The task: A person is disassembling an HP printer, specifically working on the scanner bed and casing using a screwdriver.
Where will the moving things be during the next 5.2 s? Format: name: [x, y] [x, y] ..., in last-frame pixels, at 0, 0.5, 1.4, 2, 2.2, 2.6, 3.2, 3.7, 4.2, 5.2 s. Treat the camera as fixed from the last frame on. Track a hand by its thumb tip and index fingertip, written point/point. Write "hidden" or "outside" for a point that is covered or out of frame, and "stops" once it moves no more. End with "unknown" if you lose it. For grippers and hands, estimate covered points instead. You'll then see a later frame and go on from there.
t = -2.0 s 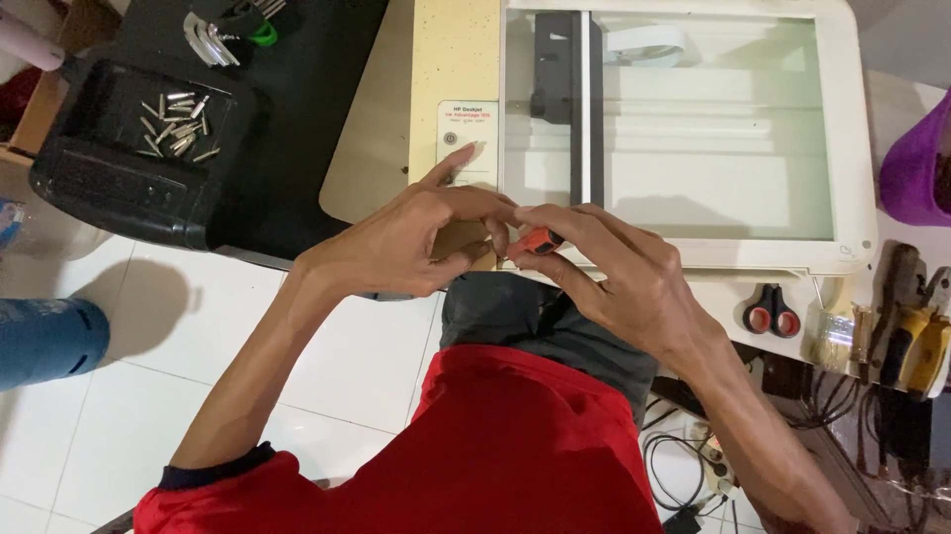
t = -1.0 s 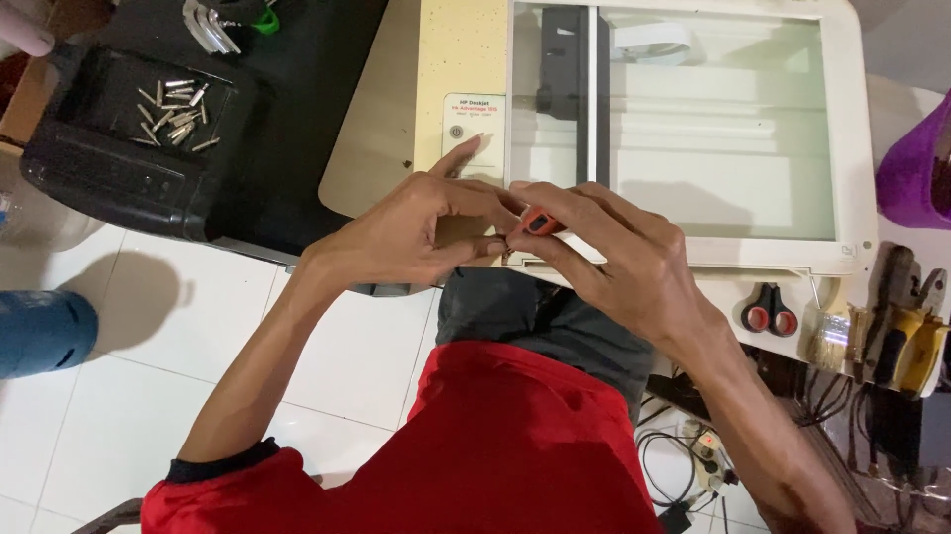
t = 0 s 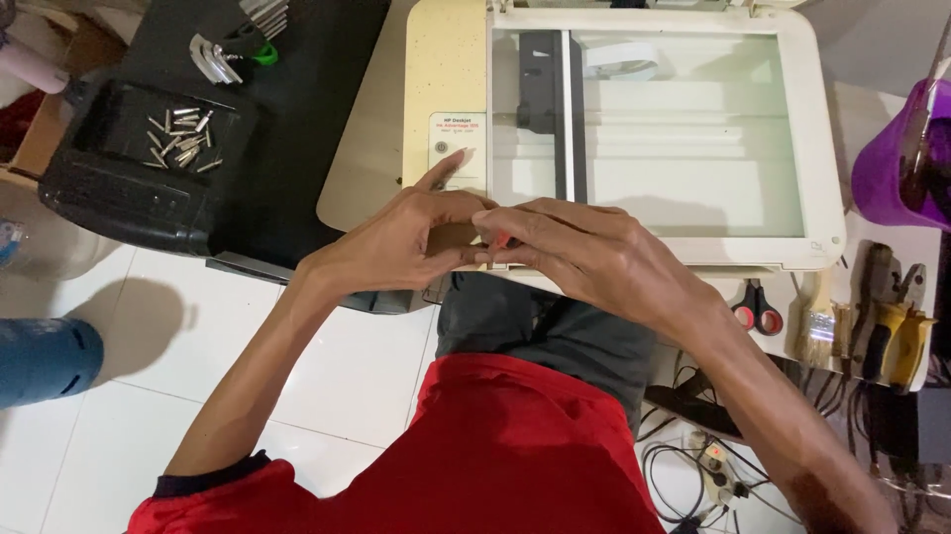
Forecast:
left hand: [479, 242]/[514, 234] [480, 243]/[507, 251] [494, 268]/[512, 242] [493, 265]/[511, 256] [495, 270]/[515, 249] [489, 261]/[503, 244] [493, 253]/[500, 231] [498, 256]/[510, 242] [491, 247]/[500, 253] [528, 260]/[496, 254]
right hand: [507, 264]/[482, 207] [507, 261]/[477, 224] [512, 261]/[481, 220] [515, 251]/[485, 196] [524, 248]/[465, 234] [514, 240]/[462, 205] [490, 243]/[493, 233] [477, 247]/[506, 221] [461, 257]/[526, 218] [468, 266]/[517, 206]

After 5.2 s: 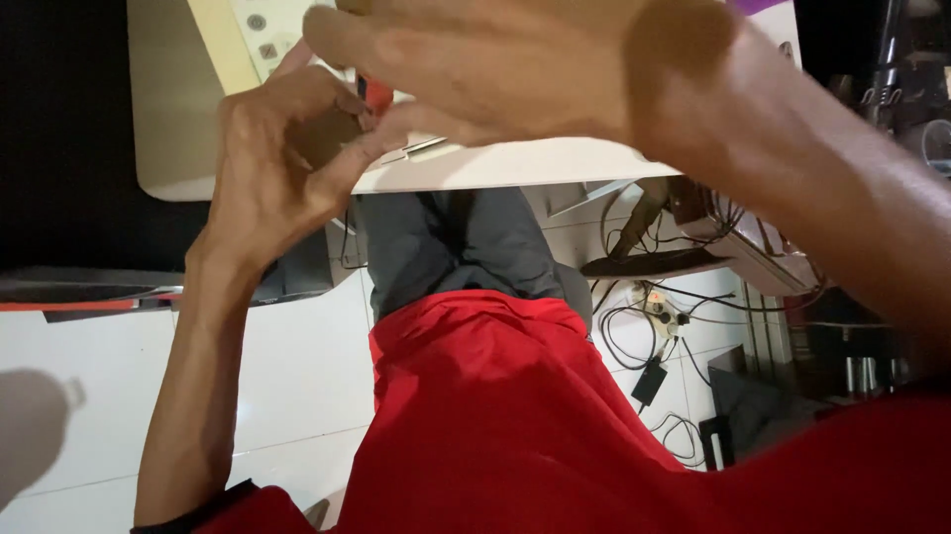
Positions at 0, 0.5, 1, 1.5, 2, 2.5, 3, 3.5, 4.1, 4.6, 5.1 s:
small red and black screwdriver: [374, 93] [375, 90] [360, 90] hidden hidden hidden hidden hidden hidden [588, 137] [535, 199]
left hand: [407, 127]/[367, 138] [408, 132]/[368, 127] [401, 133]/[361, 136] [360, 137]/[370, 124] [320, 128]/[331, 155] [327, 131]/[340, 146] [385, 185]/[349, 68] [349, 148]/[365, 134] [388, 176]/[373, 90] [359, 176]/[355, 110] [274, 164]/[212, 112]
right hand: [334, 159]/[366, 58] [395, 99]/[376, 83] [367, 105]/[293, 84] [349, 149]/[454, 87] [353, 118]/[402, 100] [381, 93]/[387, 98] [386, 130]/[378, 134] [332, 160]/[368, 187] [458, 54]/[444, 114] [549, 141]/[549, 109] [480, 169]/[469, 146]

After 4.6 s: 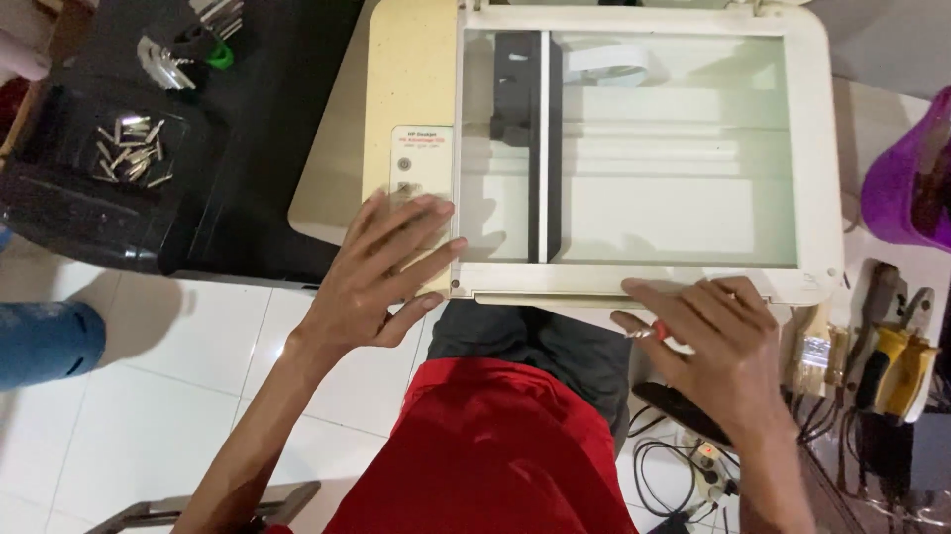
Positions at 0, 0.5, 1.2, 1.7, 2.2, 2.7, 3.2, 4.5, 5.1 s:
small red and black screwdriver: [658, 331] [582, 371] [452, 359] [608, 385] [697, 406] [887, 377] [907, 334] hidden hidden
cream HP printer: [602, 153] [603, 153] [599, 152] [589, 162] [589, 162] [617, 168] [584, 159] [582, 169] [580, 139]
left hand: [445, 294]/[462, 247] [389, 256]/[365, 194] [400, 255]/[362, 188] unknown
right hand: [623, 315]/[630, 293] [546, 323]/[545, 300] [440, 327]/[430, 277] [579, 358]/[552, 334] [670, 374]/[651, 396] [874, 336]/[826, 313] [889, 302]/[860, 275] [889, 218]/[858, 263] [884, 72]/[830, 92]

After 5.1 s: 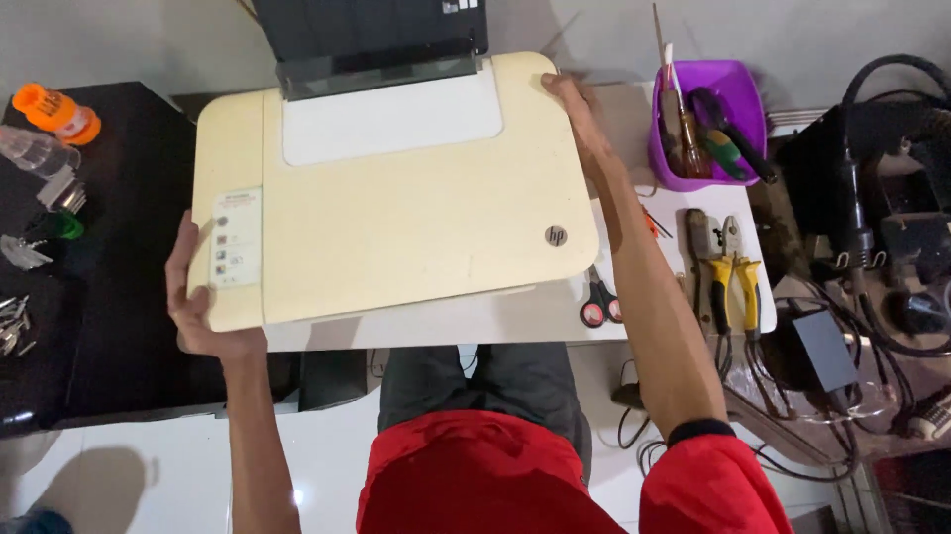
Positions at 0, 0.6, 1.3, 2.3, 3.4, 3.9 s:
small red and black screwdriver: hidden hidden hidden [602, 246] [591, 273] [592, 280]
cream HP printer: [394, 196] [395, 240] [453, 218] [394, 215] [385, 240] [385, 243]
left hand: [194, 294]/[190, 229] [222, 303]/[212, 281] [288, 301]/[186, 247] [247, 237]/[195, 187] [254, 257]/[213, 223] [246, 255]/[216, 226]
right hand: [548, 83]/[536, 106] [599, 188]/[596, 163] [434, 143]/[437, 111] [553, 244]/[572, 219] [541, 290]/[581, 212] [553, 289]/[569, 256]

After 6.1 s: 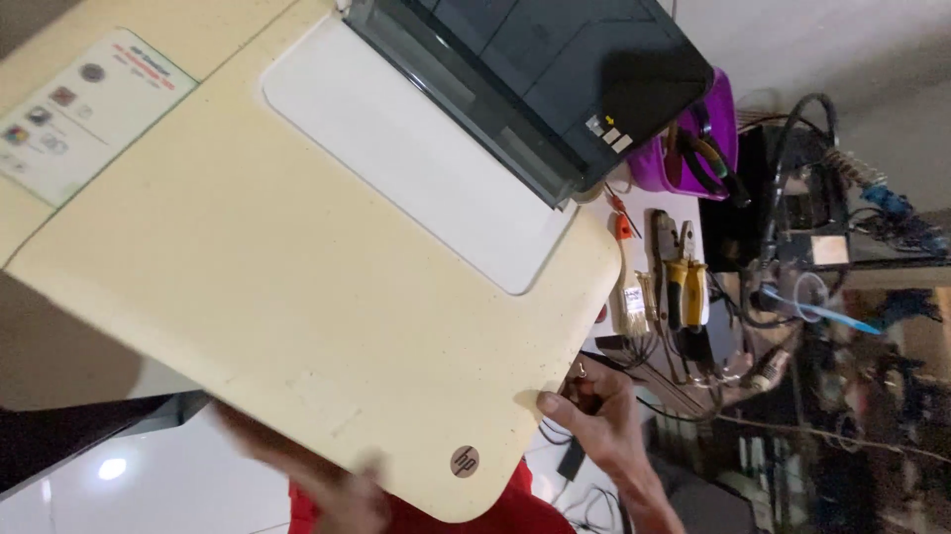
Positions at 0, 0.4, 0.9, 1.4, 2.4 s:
small red and black screwdriver: [581, 383] [545, 449] [565, 428] [611, 358] [630, 199]
cream HP printer: [319, 230] [326, 235] [322, 221] [351, 253] [325, 217]
left hand: [330, 465]/[334, 460] [25, 233]/[51, 187] outside/[7, 193] [53, 508]/[45, 427] [76, 271]/[6, 245]
right hand: [540, 401]/[538, 387] [487, 499]/[550, 377] [508, 435]/[560, 344] [595, 345]/[612, 305] [603, 189]/[611, 210]

